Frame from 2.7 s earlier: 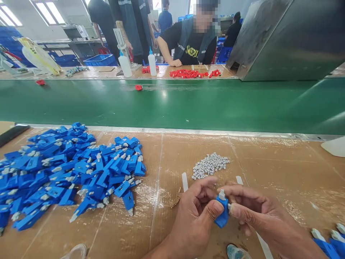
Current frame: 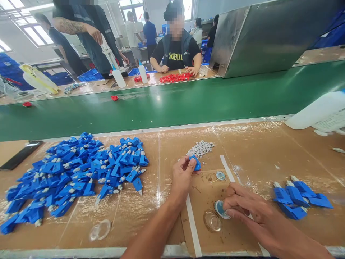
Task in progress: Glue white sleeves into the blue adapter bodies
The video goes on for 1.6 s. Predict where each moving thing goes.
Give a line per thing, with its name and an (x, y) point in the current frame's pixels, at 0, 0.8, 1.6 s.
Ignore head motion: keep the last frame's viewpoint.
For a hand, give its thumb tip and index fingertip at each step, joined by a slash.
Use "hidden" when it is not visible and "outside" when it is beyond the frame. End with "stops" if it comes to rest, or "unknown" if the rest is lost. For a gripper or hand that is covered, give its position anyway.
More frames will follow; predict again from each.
blue adapter body with white tip: (195, 163) (203, 168) (204, 170)
left hand: (199, 157)/(198, 161) (201, 161)/(208, 169) (202, 162)/(209, 171)
right hand: (228, 204)/(231, 219) (215, 153)/(213, 160) (213, 158)/(209, 164)

